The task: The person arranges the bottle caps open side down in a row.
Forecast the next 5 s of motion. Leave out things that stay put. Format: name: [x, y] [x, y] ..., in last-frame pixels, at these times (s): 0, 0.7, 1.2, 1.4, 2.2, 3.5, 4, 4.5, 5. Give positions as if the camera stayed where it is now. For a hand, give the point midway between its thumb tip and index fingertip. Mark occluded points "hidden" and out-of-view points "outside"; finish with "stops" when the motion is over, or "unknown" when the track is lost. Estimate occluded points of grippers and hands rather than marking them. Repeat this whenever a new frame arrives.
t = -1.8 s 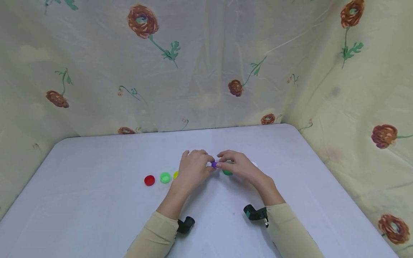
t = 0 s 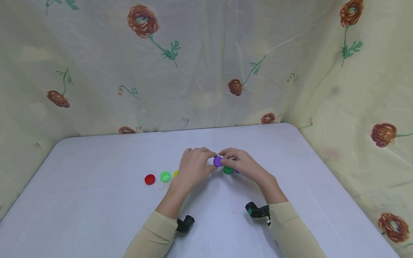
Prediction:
purple bottle cap: [218, 162] [217, 161] [216, 161] [216, 161] [216, 166] [216, 170] stops
left hand: [221, 159] [220, 159] [219, 160] [219, 160] [218, 164] [217, 167] [213, 167] [208, 168] [202, 169]
right hand: [224, 161] [223, 162] [221, 159] [221, 159] [224, 164] [222, 168] [220, 167] [216, 167] [209, 169]

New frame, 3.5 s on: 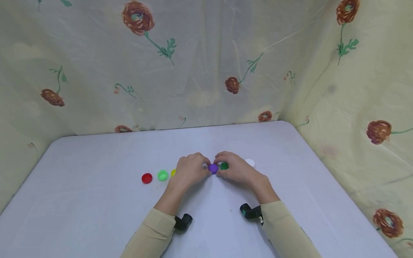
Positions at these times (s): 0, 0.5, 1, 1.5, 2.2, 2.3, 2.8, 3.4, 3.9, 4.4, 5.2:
white bottle cap: hidden [200, 170] [200, 170] [200, 170] [198, 171] [199, 170] [200, 165] [199, 161] stops
left hand: [215, 166] [210, 166] [205, 166] [200, 168] [200, 167] [200, 167] [201, 162] [203, 159] stops
right hand: [219, 166] [217, 165] [213, 165] [207, 167] [204, 167] [204, 166] [205, 161] [206, 159] [205, 158] [205, 157] [208, 158]

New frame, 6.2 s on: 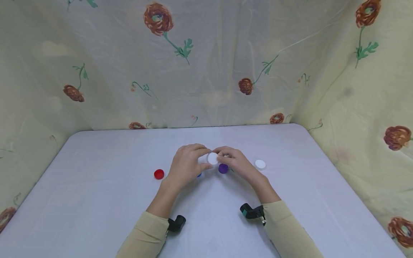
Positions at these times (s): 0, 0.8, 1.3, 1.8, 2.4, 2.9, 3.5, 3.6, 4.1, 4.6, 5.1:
white bottle cap: [213, 158] [211, 158] [211, 160] [211, 160] [212, 163] [212, 166] [211, 168] [212, 168] [211, 168] stops
left hand: [216, 158] [214, 157] [214, 159] [214, 160] [214, 162] [213, 164] [212, 166] [212, 166] [212, 166] [211, 165] [201, 167]
right hand: [222, 158] [216, 158] [217, 159] [218, 160] [219, 162] [219, 164] [218, 166] [218, 166] [218, 165] [215, 165] [207, 167]

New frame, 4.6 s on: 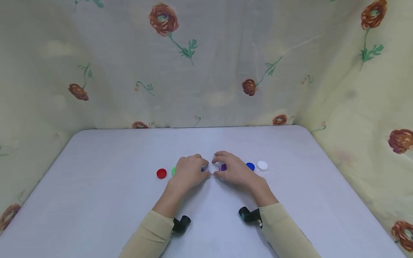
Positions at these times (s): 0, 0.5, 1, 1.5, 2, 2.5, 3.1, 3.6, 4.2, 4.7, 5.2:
light blue bottle cap: [203, 169] [203, 169] [195, 170] [197, 167] [197, 165] [195, 165] [195, 163] [195, 163] [197, 164] stops
left hand: [213, 166] [204, 167] [201, 168] [203, 164] stops
right hand: [217, 165] [210, 167] [205, 168] [206, 164] stops

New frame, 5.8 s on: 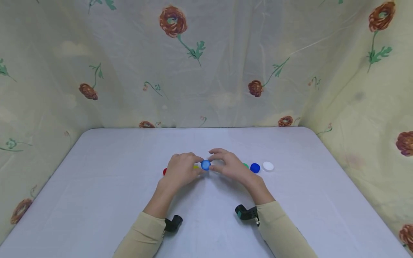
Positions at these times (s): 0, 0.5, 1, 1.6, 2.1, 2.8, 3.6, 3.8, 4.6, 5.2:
left hand: [209, 164] [209, 164] [209, 163] [208, 164] [209, 166] [210, 166] [210, 166] [207, 166] [200, 167] [197, 168]
right hand: [213, 163] [213, 163] [213, 162] [213, 163] [214, 165] [215, 166] [214, 166] [212, 165] [207, 167] [203, 167]

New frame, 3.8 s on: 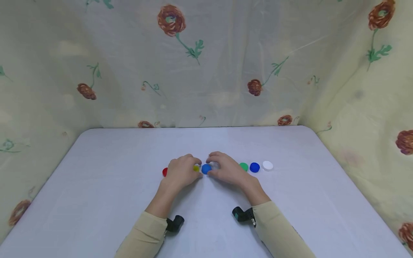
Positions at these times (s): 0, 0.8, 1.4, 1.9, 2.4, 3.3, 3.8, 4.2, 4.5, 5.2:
left hand: [207, 166] [200, 167] [197, 168] [197, 168] [198, 165] [201, 162] stops
right hand: [211, 164] [207, 166] [202, 167] [201, 168] [202, 165] [203, 161] stops

